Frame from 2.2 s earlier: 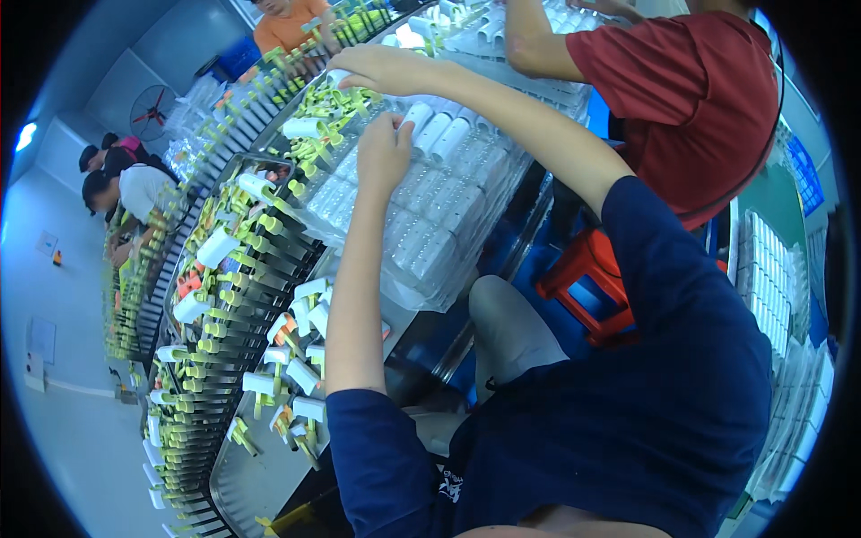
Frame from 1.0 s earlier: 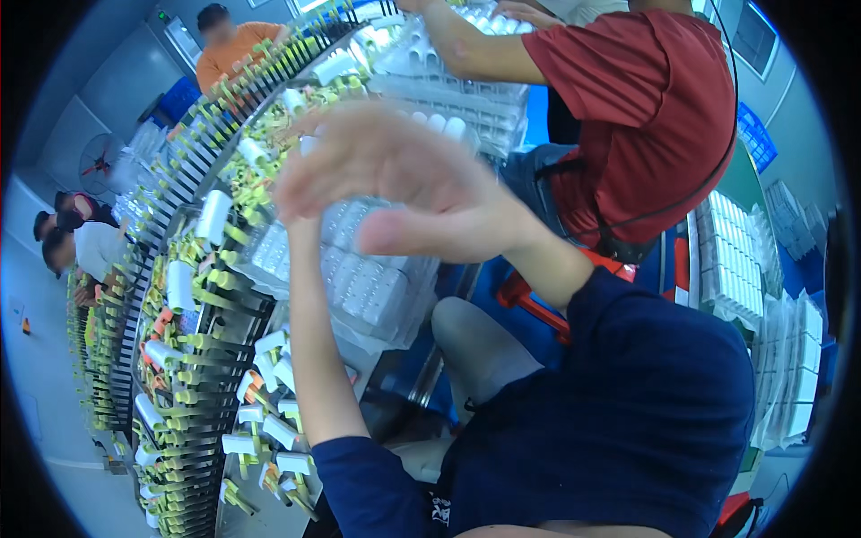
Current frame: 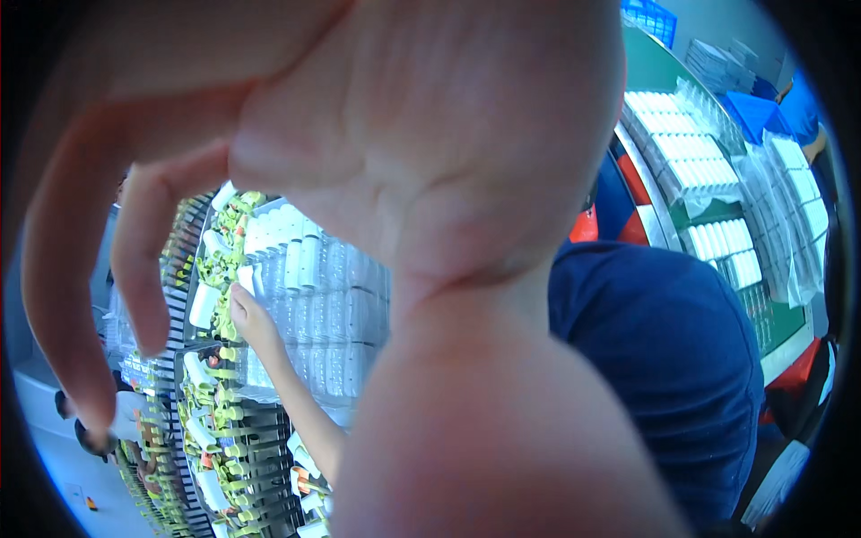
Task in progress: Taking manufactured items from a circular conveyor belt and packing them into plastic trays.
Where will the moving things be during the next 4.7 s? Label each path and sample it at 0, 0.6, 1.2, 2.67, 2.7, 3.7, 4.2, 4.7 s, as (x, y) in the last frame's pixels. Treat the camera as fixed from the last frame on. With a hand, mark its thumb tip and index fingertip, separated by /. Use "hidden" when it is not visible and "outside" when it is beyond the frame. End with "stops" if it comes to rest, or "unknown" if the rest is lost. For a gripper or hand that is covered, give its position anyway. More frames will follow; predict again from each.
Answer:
white curved plastic shell: (246, 280) (247, 271) (237, 288) (231, 297) (232, 296) (237, 287) stops
left hand: (241, 287)/(242, 285) (244, 288)/(253, 299) (230, 282)/(245, 288) (231, 286)/(238, 286) stops
right hand: (430, 411)/outside (546, 456)/(405, 90) (305, 322)/(292, 309) outside outside (538, 529)/outside outside outside

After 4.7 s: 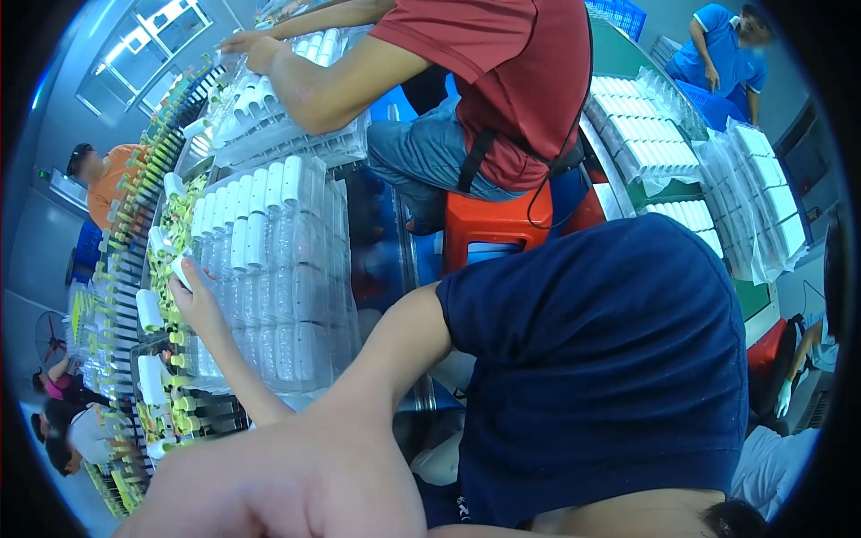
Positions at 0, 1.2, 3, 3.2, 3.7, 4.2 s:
white curved plastic shell: (184, 272) (184, 274) (188, 274) (193, 259) stops
white curved plastic shell: (239, 243) (239, 243) (218, 249) (214, 225) (237, 283) (231, 283)
left hand: (183, 261)/(189, 264) (184, 257)/(195, 262) (189, 256)/(198, 265) (198, 241)/(200, 250) (196, 238)/(201, 248) (189, 249)/(199, 256)

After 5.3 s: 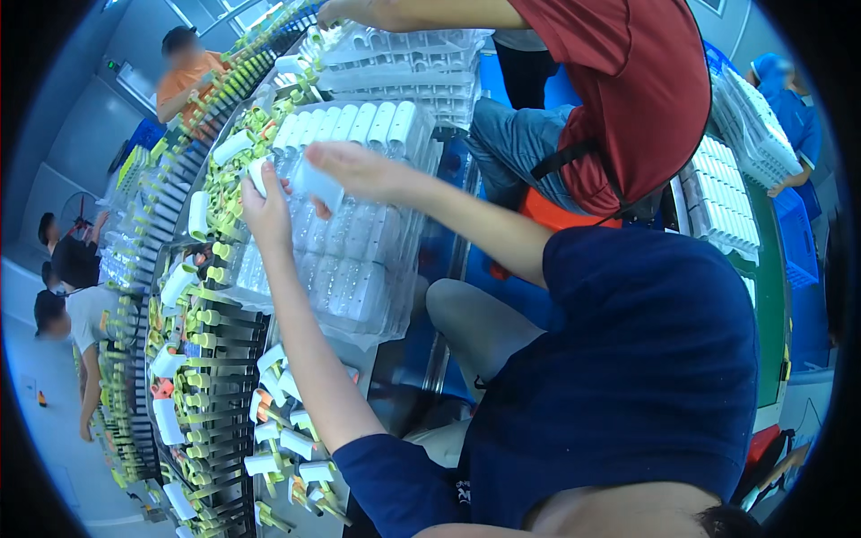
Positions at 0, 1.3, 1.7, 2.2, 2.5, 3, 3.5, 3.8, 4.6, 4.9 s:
white curved plastic shell: (318, 183) (184, 250) hidden hidden hidden hidden hidden hidden hidden hidden
white curved plastic shell: (356, 153) (356, 153) (356, 153) hidden hidden hidden (327, 179) (333, 175) (343, 181) (342, 176)
left hand: (265, 164)/(271, 172) (288, 170)/(286, 166) (271, 162)/(277, 170) stops
right hand: (296, 174)/(294, 190) (199, 314)/(180, 291) (302, 215)/(299, 194) (318, 213)/(318, 193) (320, 207)/(321, 181) (321, 199)/(325, 183) (326, 191)/(338, 180) (327, 189)/(334, 177) (332, 197)/(333, 180) (335, 189)/(334, 167)

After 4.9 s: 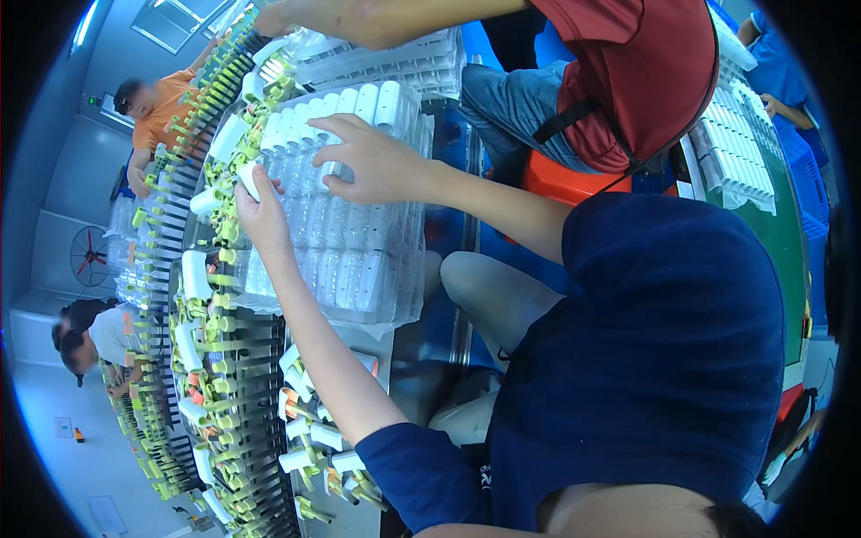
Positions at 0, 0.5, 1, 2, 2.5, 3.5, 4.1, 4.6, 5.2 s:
white curved plastic shell: (252, 180) (252, 177) (252, 179) (252, 177) (250, 180) (238, 182) (185, 326) (183, 386) hidden
white curved plastic shell: (331, 167) (332, 170) (330, 171) (331, 167) (329, 170) (334, 166) (327, 157) (176, 312) hidden
left hand: (257, 165)/(266, 174) (257, 164)/(267, 173) (256, 167)/(266, 175) (258, 163)/(266, 171) (256, 167)/(266, 174) (241, 180)/(235, 184) (209, 319)/(181, 329) (206, 387)/(179, 402) (287, 353)/(274, 350)
right hand: (326, 181)/(321, 159) (340, 182)/(325, 155) (342, 181)/(324, 168) (341, 181)/(319, 159) (343, 175)/(322, 155) (347, 179)/(326, 160) (340, 169)/(319, 153) (176, 329)/(185, 314) (213, 429)/(191, 423)

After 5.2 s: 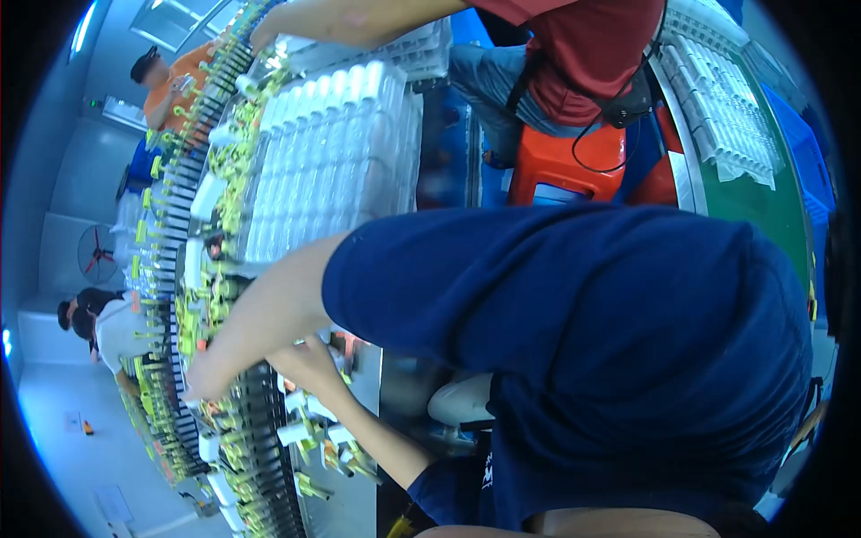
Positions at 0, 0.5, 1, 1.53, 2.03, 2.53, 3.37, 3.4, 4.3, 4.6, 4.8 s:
white curved plastic shell: hidden hidden (303, 97) (278, 108) (278, 108) (278, 108) hidden hidden hidden hidden hidden
left hand: (285, 316)/(274, 314) (281, 112)/(276, 116) (291, 86)/(279, 94) (173, 479)/(164, 483) (232, 509)/(226, 514) outside (281, 124)/(273, 125) (278, 129)/(270, 130) (276, 121)/(262, 121) stops
right hand: (217, 398)/(196, 394) (353, 141)/(338, 125) (392, 96)/(377, 78) (381, 76)/(376, 65) (374, 80)/(371, 66) (364, 96)/(353, 71) (285, 131)/(299, 133) (271, 131)/(287, 134) (198, 258)/(199, 236) (211, 314)/(186, 294) (216, 312)/(184, 299)

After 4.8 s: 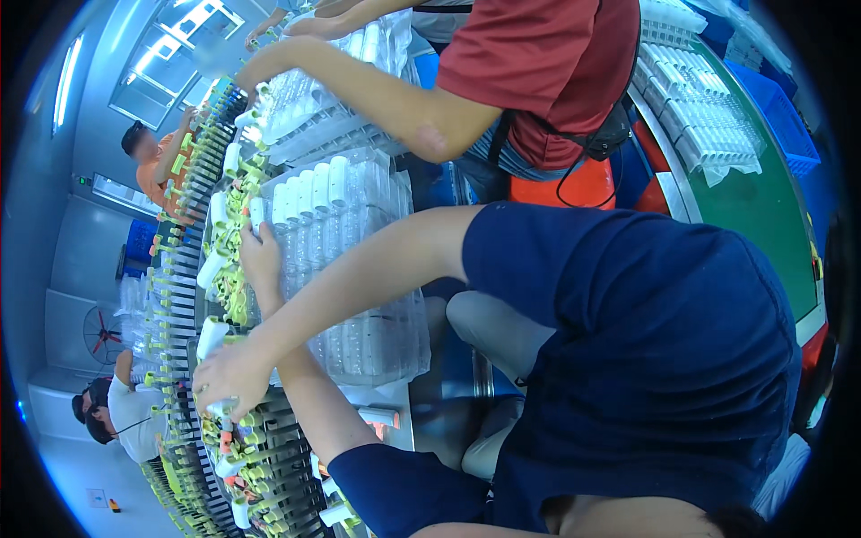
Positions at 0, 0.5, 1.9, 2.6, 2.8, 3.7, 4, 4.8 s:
white curved plastic shell: (257, 214) (254, 208) (243, 209) (427, 376) (438, 371) (452, 421) (438, 467) outside
stack of clear plastic trays: (339, 256) (339, 256) (339, 256) (341, 282) (343, 288) (341, 324) (343, 319) (352, 313)
left hand: (265, 218)/(252, 217) (264, 218)/(248, 213) (234, 222)/(232, 220) (393, 394)/(408, 371) (402, 387)/(424, 371) (414, 437)/(426, 418) (415, 490)/(414, 468) outside
right hand: (237, 415)/(202, 403) (313, 249)/(302, 218) (305, 240)/(293, 222) (402, 161)/(393, 171) (403, 165)/(394, 177) (402, 205)/(397, 218) (398, 200)/(398, 213) (379, 185)/(371, 199)

